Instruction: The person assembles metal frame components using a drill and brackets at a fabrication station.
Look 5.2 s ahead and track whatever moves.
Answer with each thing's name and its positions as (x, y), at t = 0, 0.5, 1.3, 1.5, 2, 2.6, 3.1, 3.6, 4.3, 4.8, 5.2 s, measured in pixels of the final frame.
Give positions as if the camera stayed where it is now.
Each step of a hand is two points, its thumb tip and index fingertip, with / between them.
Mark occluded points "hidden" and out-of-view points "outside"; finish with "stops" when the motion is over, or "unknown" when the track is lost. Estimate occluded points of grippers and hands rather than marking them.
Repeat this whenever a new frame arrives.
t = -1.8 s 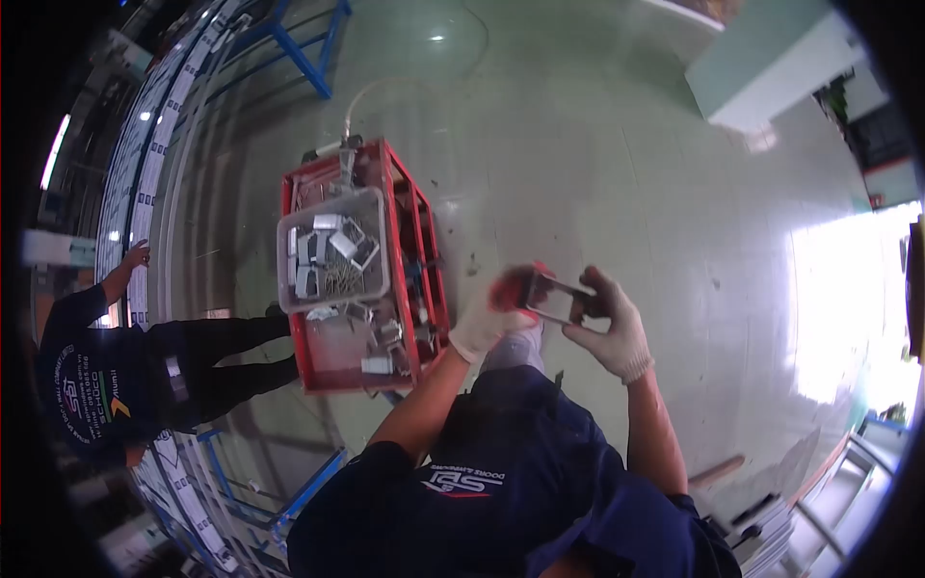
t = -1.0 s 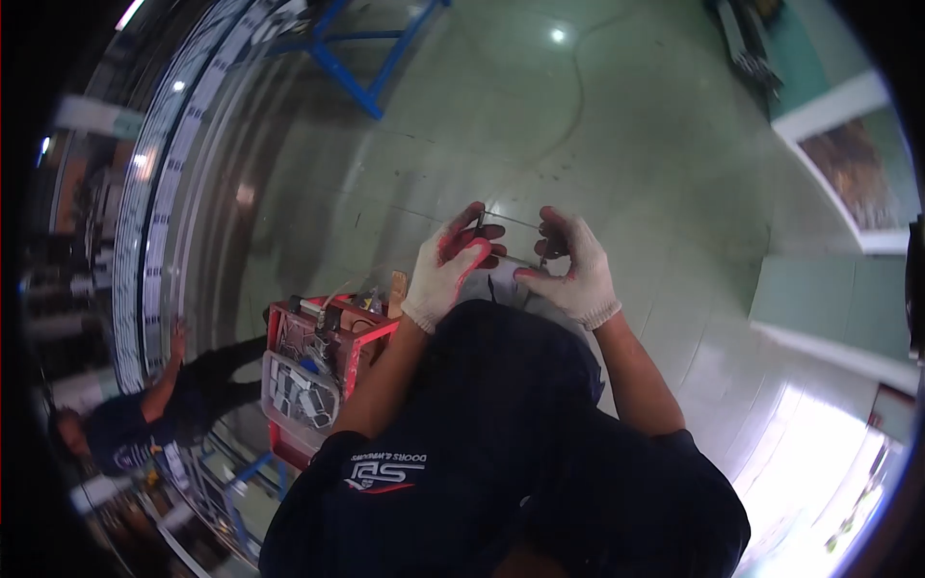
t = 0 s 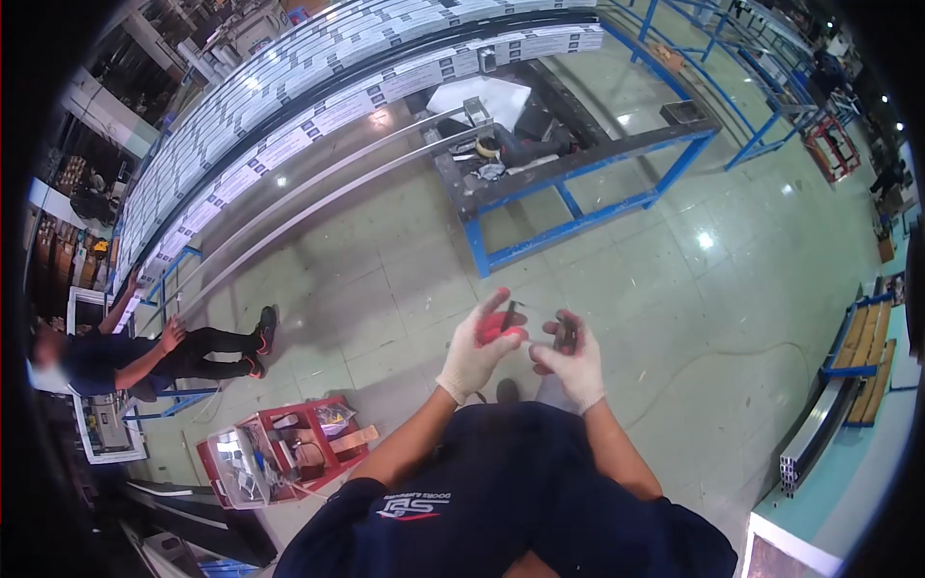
small rectangular metal bracket: (539, 329) (549, 111) (539, 46) (536, 46) (551, 54) (554, 54) (537, 48) (537, 54) (493, 56) (499, 64) (496, 43)
long aluminium profile in white printed film: (296, 133) (296, 133) (360, 71) (357, 77) (346, 96) (360, 101) (408, 93) (430, 81) stops
left hand: (516, 339)/(503, 293) (541, 119)/(528, 91) (394, 94)/(420, 85) (395, 96)/(407, 83) (407, 106)/(418, 90) (411, 104)/(427, 101) (404, 100)/(418, 101) (436, 88)/(436, 101) (482, 53)/(476, 58) (484, 58)/(480, 64) (484, 45)/(478, 40)
right hand: (535, 349)/(557, 315) (556, 100)/(543, 102) (529, 44)/(521, 30) (530, 46)/(521, 32) (538, 53)/(530, 41) (539, 54)/(536, 49) (524, 48)/(530, 49) (535, 40)/(533, 45) (522, 50)/(510, 62) (505, 65)/(508, 61) (496, 53)/(509, 43)

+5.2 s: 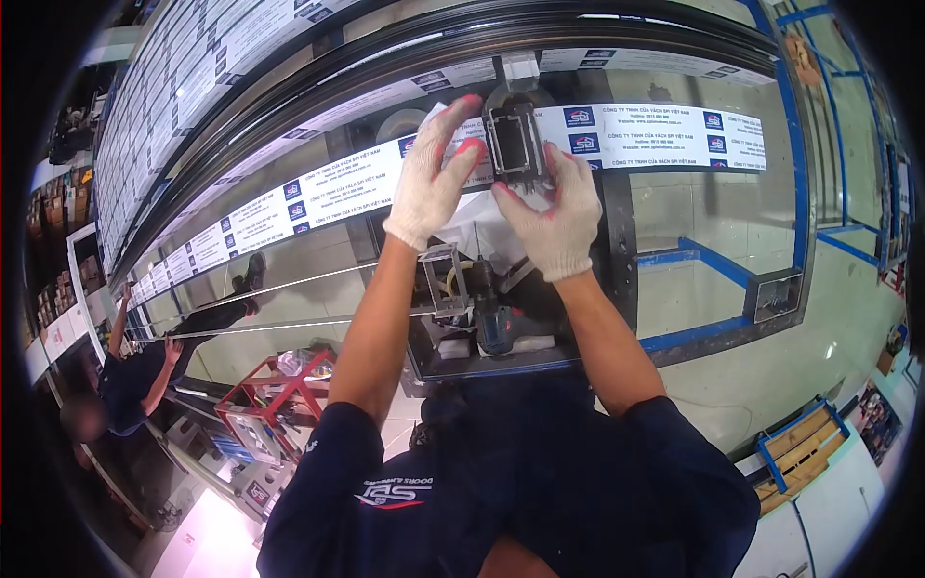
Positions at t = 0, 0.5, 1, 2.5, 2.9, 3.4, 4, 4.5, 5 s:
left hand: (476, 152)/(470, 106) (484, 146)/(483, 104) (489, 150)/(486, 103) (491, 182)/(484, 107) (489, 176)/(485, 110) (492, 189)/(486, 111) stops
right hand: (500, 191)/(547, 150) (493, 192)/(528, 151) (519, 192)/(514, 97) (543, 178)/(525, 101) (543, 177)/(525, 106) (536, 182)/(509, 105) stops

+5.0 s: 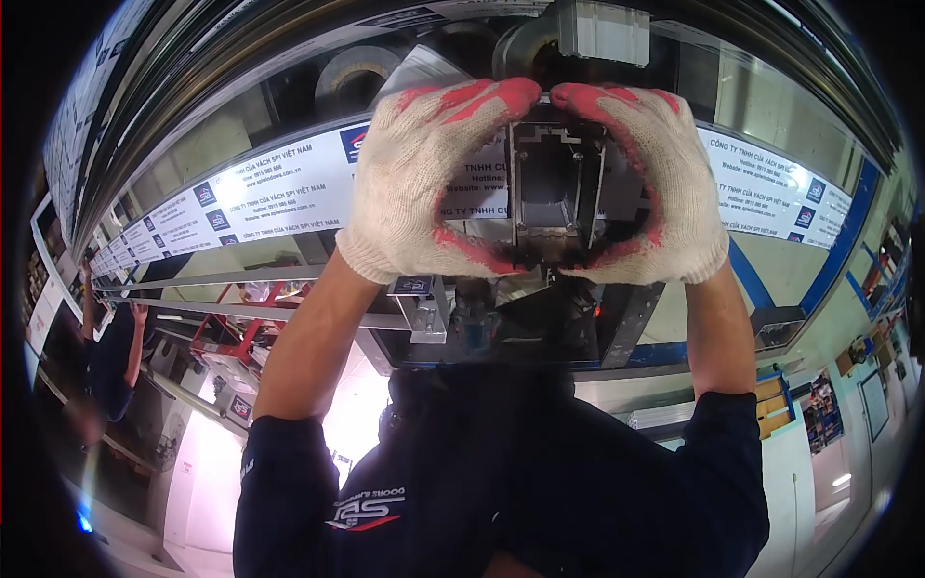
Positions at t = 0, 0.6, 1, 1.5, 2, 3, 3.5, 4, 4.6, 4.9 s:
small rectangular metal bracket: (556, 186) (548, 175) (548, 174) (550, 178) (547, 179) (608, 289) (776, 118) (800, 153) (788, 182) (776, 199)
long aluminium profile in white printed film: (311, 184) (311, 184) (311, 184) (311, 184) (311, 184) (297, 191) (190, 232) (180, 255) (165, 307) (166, 293)
left hand: (506, 261)/(527, 95) (506, 235)/(516, 88) (512, 235)/(506, 83) (508, 220)/(516, 91) (511, 217)/(515, 87) (471, 222)/(489, 96) (469, 194)/(479, 105) (466, 199)/(445, 138) (173, 237)/(205, 267) (197, 225)/(213, 237)
right hand: (588, 251)/(573, 103) (574, 225)/(572, 89) (570, 233)/(592, 89) (573, 229)/(570, 93) (556, 237)/(566, 79) (594, 360)/(707, 153) (752, 158)/(778, 102) (762, 180)/(826, 133) (745, 167)/(843, 191) (727, 179)/(823, 203)

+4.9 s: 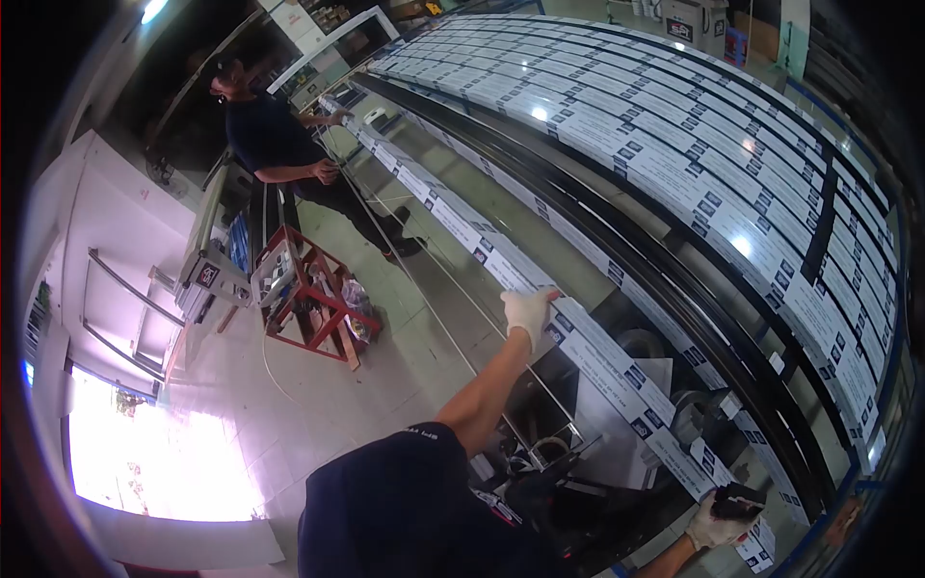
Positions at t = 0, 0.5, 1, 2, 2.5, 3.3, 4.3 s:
small rectangular metal bracket: (737, 503) (734, 496) (760, 479) (705, 470) (689, 436) (676, 430) (674, 429)
long aluminium profile in white printed film: (506, 263) (556, 293) (601, 345) stops
left hand: (554, 286)/(526, 290) (542, 291)/(545, 285) (537, 293)/(543, 289) (575, 334)/(567, 299) (665, 429)/(674, 417) (635, 443)/(694, 393) (646, 446)/(691, 397)
right hand: (720, 489)/(760, 507) (708, 484)/(753, 501) (737, 478)/(774, 484) (677, 478)/(735, 461) (652, 448)/(723, 437) (650, 433)/(674, 452) (660, 456)/(708, 411)

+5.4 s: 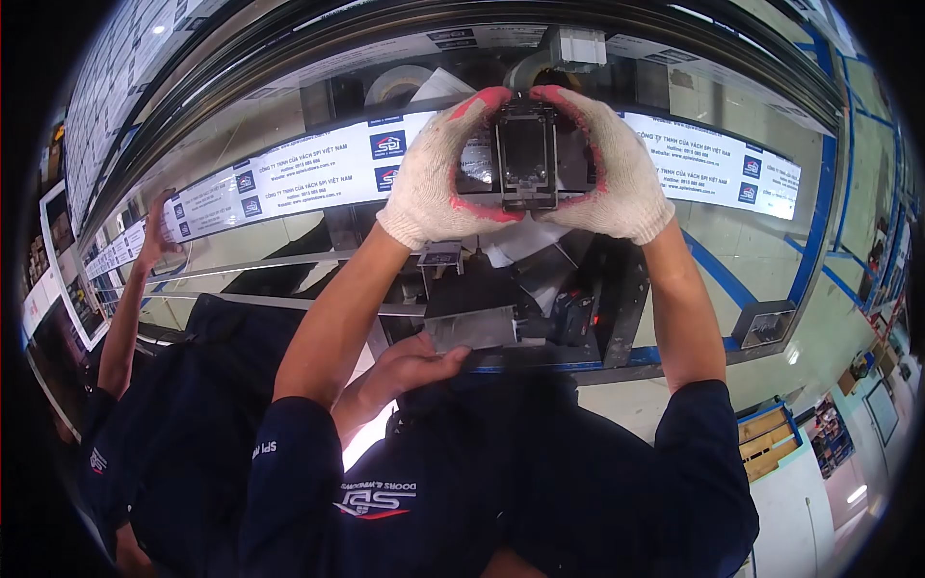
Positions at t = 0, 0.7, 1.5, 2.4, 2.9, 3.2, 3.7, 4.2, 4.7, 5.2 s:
small rectangular metal bracket: (526, 156) (524, 155) (526, 154) (525, 156) (523, 151) (523, 144) (521, 132) stops
left hand: (512, 213)/(501, 97) (508, 206)/(502, 100) (508, 212)/(500, 97) (512, 219)/(510, 101) (501, 179)/(504, 95) (497, 149)/(494, 90) (496, 145)/(491, 87) unknown
right hand: (546, 206)/(549, 93) (546, 199)/(550, 92) (546, 209)/(542, 90) (546, 215)/(546, 90) (547, 179)/(542, 92) (537, 151)/(548, 89) (534, 145)/(558, 90) unknown

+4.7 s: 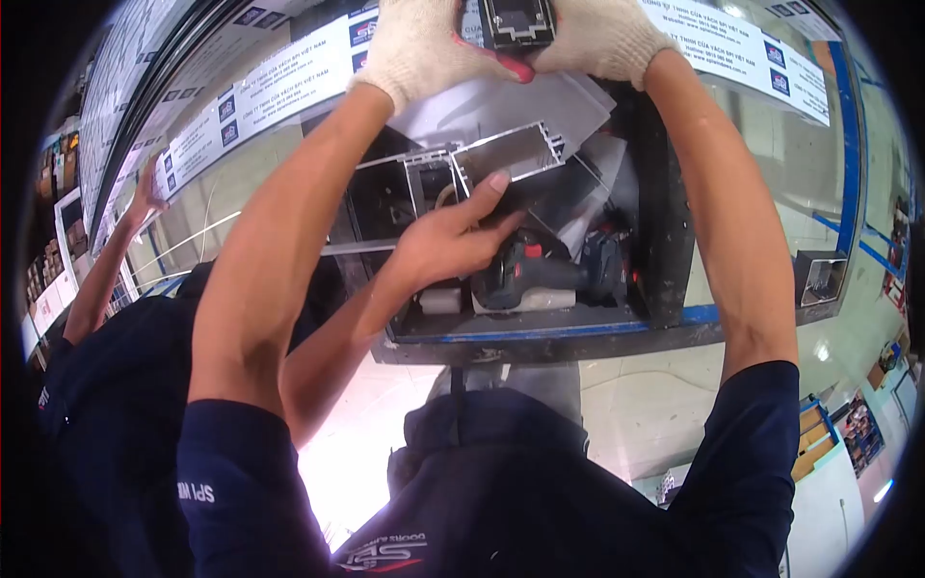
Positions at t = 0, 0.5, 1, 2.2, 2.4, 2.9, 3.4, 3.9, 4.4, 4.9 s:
short hollow aluminium profile offcut: (506, 160) (506, 160) (506, 160) (503, 153) (541, 169) outside outside outside outside outside
left hand: (517, 80)/outside (508, 68)/outside (511, 73)/outside outside outside (461, 10)/outside (469, 9)/outside (534, 34)/outside (589, 40)/outside (576, 40)/outside
right hand: (518, 67)/outside (521, 60)/outside (533, 50)/outside (529, 195)/(551, 170) (557, 208)/(599, 146) outside outside outside outside outside

